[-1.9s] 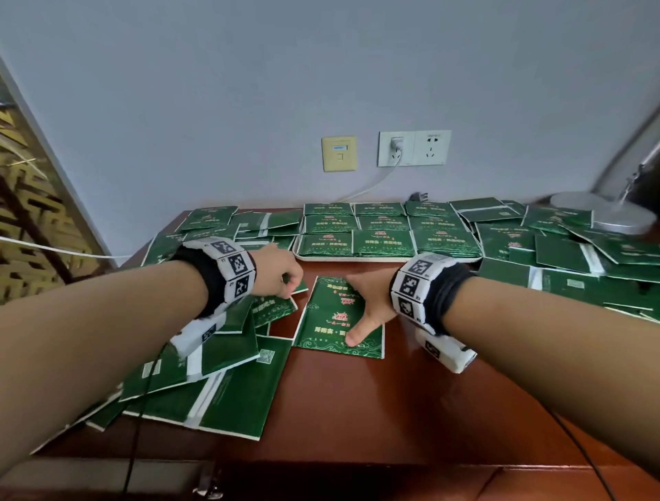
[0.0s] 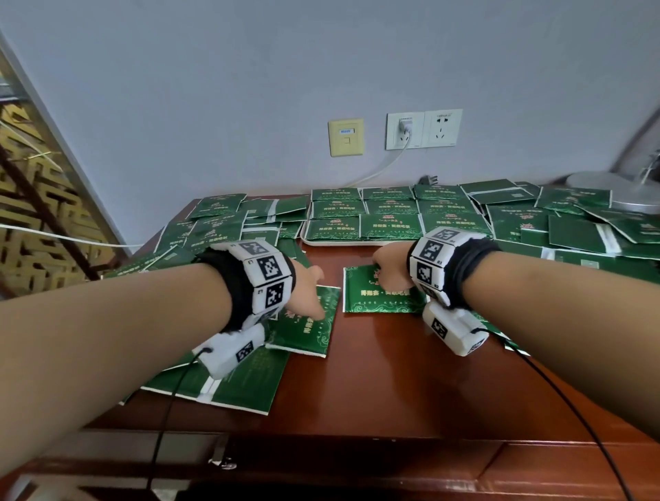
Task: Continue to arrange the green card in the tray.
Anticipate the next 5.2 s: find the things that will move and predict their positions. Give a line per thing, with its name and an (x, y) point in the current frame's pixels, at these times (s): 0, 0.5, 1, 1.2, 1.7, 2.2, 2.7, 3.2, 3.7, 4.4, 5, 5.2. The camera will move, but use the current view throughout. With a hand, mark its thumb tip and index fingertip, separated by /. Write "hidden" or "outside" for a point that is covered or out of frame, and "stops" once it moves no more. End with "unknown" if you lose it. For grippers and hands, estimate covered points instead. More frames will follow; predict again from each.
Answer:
green card packet: (382, 289) (397, 302) (407, 265) (407, 230) (398, 190) (390, 206) stops
green card packet: (305, 320) (324, 317) (330, 262) (335, 229) (335, 220) (335, 223) (328, 225) stops
green card packet: (231, 295) (231, 295) (231, 295) (231, 295) (231, 295) (231, 295) (231, 295) (239, 294) (238, 292) (290, 268) (299, 290) (300, 291)
green card packet: (222, 380) (222, 380) (222, 380) (222, 380) (222, 380) (222, 380) (222, 380) (222, 380) (287, 348) (381, 270) (373, 291) (373, 291)
left hand: (326, 310)/(316, 273) (359, 338)/(320, 283) (337, 297)/(327, 247) (327, 256)/(335, 207) (330, 242)/(346, 203) (336, 241)/(348, 201) (262, 283)/(275, 244) (242, 316)/(260, 254) (264, 298)/(268, 274) (304, 231)/(293, 227) (311, 320)/(302, 267) (313, 319)/(303, 267)
right hand: (389, 274)/(384, 274) (388, 301)/(392, 280) (404, 305)/(393, 240) (406, 264)/(398, 217) (399, 207)/(388, 174) (390, 207)/(369, 186) (326, 265)/(312, 237) (266, 350)/(288, 317) (311, 312)/(305, 303) (368, 236)/(365, 229) (368, 322)/(380, 275) (370, 320)/(379, 280)

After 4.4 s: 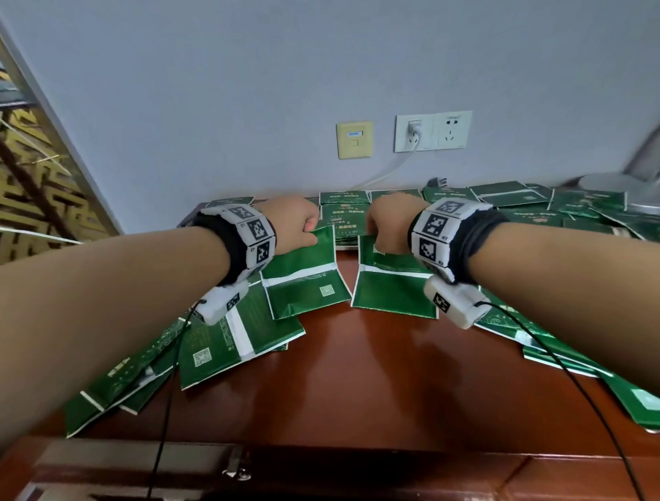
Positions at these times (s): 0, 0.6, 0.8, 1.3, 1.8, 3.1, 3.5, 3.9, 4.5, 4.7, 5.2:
green card packet: (302, 274) (310, 295) (312, 297) (312, 297) (316, 290) (344, 209) stops
green card packet: (396, 276) (387, 297) (386, 298) (386, 295) (389, 285) (360, 170) (343, 181) (345, 197) stops
left hand: (316, 237)/(305, 232) (324, 327)/(313, 272) (325, 325)/(314, 272) (324, 325)/(310, 275) (323, 322)/(319, 271) (349, 219)/(347, 195) (324, 201)/(321, 199) (311, 204)/(314, 205) (268, 311)/(284, 286) (272, 333)/(295, 303) (279, 320)/(278, 300)
right hand: (381, 241)/(377, 234) (381, 329)/(392, 280) (383, 327)/(391, 285) (381, 327)/(390, 282) (387, 321)/(383, 260) (358, 193)/(368, 177) (340, 201)/(347, 183) (358, 192)/(352, 176) (304, 280)/(321, 264) (298, 276)/(310, 269) (301, 276)/(313, 265)

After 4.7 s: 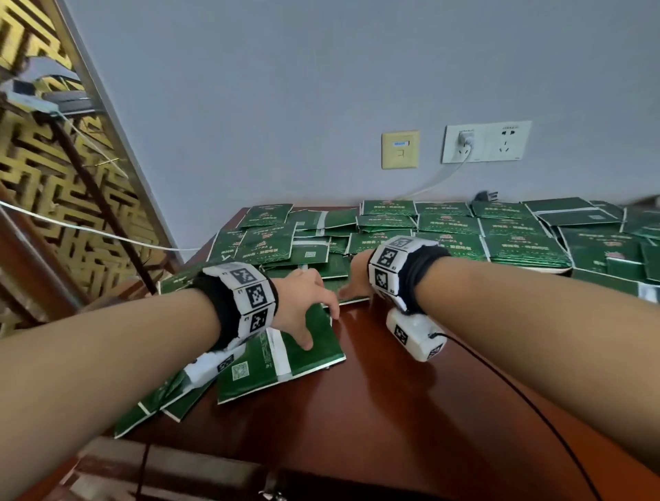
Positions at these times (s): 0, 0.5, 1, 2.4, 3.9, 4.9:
green card packet: (278, 354) (278, 359) (278, 341) (346, 310) (445, 210) (445, 210)
green card packet: (342, 292) (342, 295) (350, 280) (435, 293) (514, 225) (518, 225)
left hand: (313, 348)/(336, 318) (320, 335)/(320, 315) (321, 303)/(325, 297) (370, 355)/(373, 288) (455, 219)/(461, 200) (349, 251)/(364, 232)
right hand: (340, 289)/(351, 283) (343, 290)/(354, 279) (379, 273)/(386, 272) (437, 336)/(431, 266) (516, 234)/(503, 209) (410, 274)/(390, 245)

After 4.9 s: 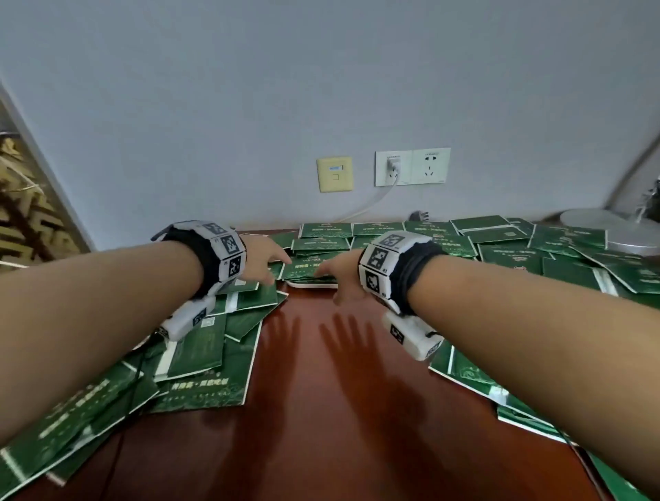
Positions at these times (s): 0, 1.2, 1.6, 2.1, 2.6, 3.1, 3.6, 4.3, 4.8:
green card packet: (206, 384) (206, 384) (206, 384) (202, 395) (218, 399) (234, 399) (252, 375) (256, 335) (262, 338)
green card packet: (253, 318) (236, 341) (241, 335) (289, 333) (324, 347) (343, 343) (328, 338) (353, 342) (335, 358)
left hand: (275, 278)/(293, 257) (221, 352)/(241, 306) (215, 358)/(234, 308) (239, 395)/(259, 315) (267, 403)/(295, 322) (261, 420)/(277, 326) (283, 348)/(262, 347) (284, 333)/(257, 300) (269, 357)/(268, 312)
right hand: (331, 299)/(316, 270) (238, 359)/(235, 320) (254, 367)/(251, 333) (293, 348)/(327, 326) (321, 359)/(348, 327) (356, 335)/(383, 317) (372, 351)/(346, 328) (344, 340)/(369, 326) (341, 368)/(317, 329)

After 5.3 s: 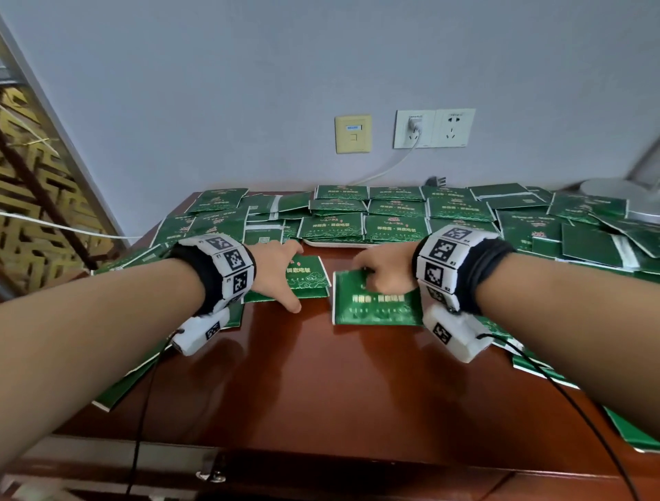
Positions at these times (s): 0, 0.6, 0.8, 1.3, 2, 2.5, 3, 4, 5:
green card packet: (289, 280) (328, 221) (337, 216) (334, 225) stops
green card packet: (377, 299) (406, 227) (397, 213) (394, 221) stops
green card packet: hidden hidden hidden hidden hidden (161, 336) (165, 337) (279, 322) (288, 309)
green card packet: hidden (211, 304) (211, 304) (211, 304) (211, 304) (211, 304) (222, 309) (380, 305) (391, 286)
left hand: (301, 311)/(300, 250) (333, 246)/(334, 201) (342, 243)/(351, 200) (278, 224)/(282, 212) (260, 227)/(269, 215) (172, 284)/(202, 266) (162, 358)/(192, 323) (331, 295)/(334, 277) (316, 328)/(304, 290)
right hand: (374, 278)/(361, 280) (400, 253)/(398, 205) (390, 236)/(387, 192) (350, 245)/(346, 198) (316, 259)/(305, 219) (238, 317)/(215, 279) (240, 330)/(227, 313) (379, 292)/(411, 281) (376, 307)/(389, 263)

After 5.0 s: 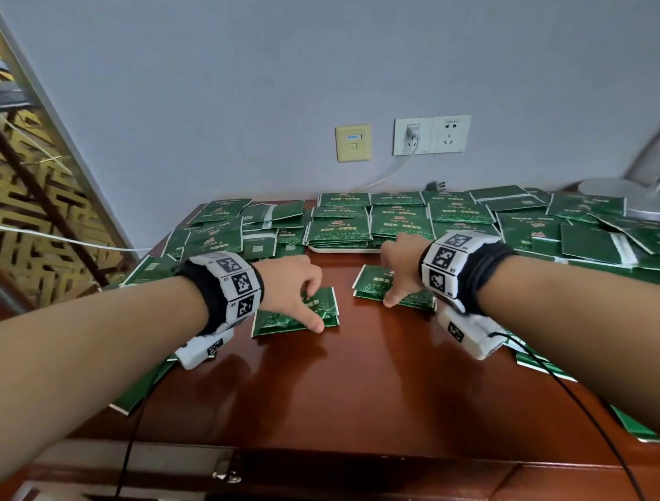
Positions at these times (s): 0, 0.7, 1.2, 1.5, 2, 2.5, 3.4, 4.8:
green card packet: (296, 313) (317, 276) (391, 198) (402, 200) (401, 210) (397, 204) stops
green card packet: (395, 288) (405, 254) (471, 220) (469, 223) stops
green card packet: (124, 368) (124, 368) (124, 368) (124, 368) (124, 368) (124, 368) (180, 331) (205, 336)
green card packet: (265, 267) (265, 267) (265, 267) (265, 267) (265, 267) (265, 267) (265, 267) (275, 283)
left hand: (324, 331)/(311, 294) (328, 304)/(331, 256) (394, 219)/(398, 180) (406, 215)/(414, 186) (402, 215)/(413, 200) (388, 203)/(399, 188) (203, 334)/(227, 293) (227, 351)/(252, 295)
right hand: (381, 309)/(393, 266) (405, 294)/(401, 241) (473, 250)/(456, 206) (466, 247)/(453, 205) (466, 241)/(445, 219) (463, 235)/(437, 211) (278, 310)/(276, 278) (293, 314)/(316, 312)

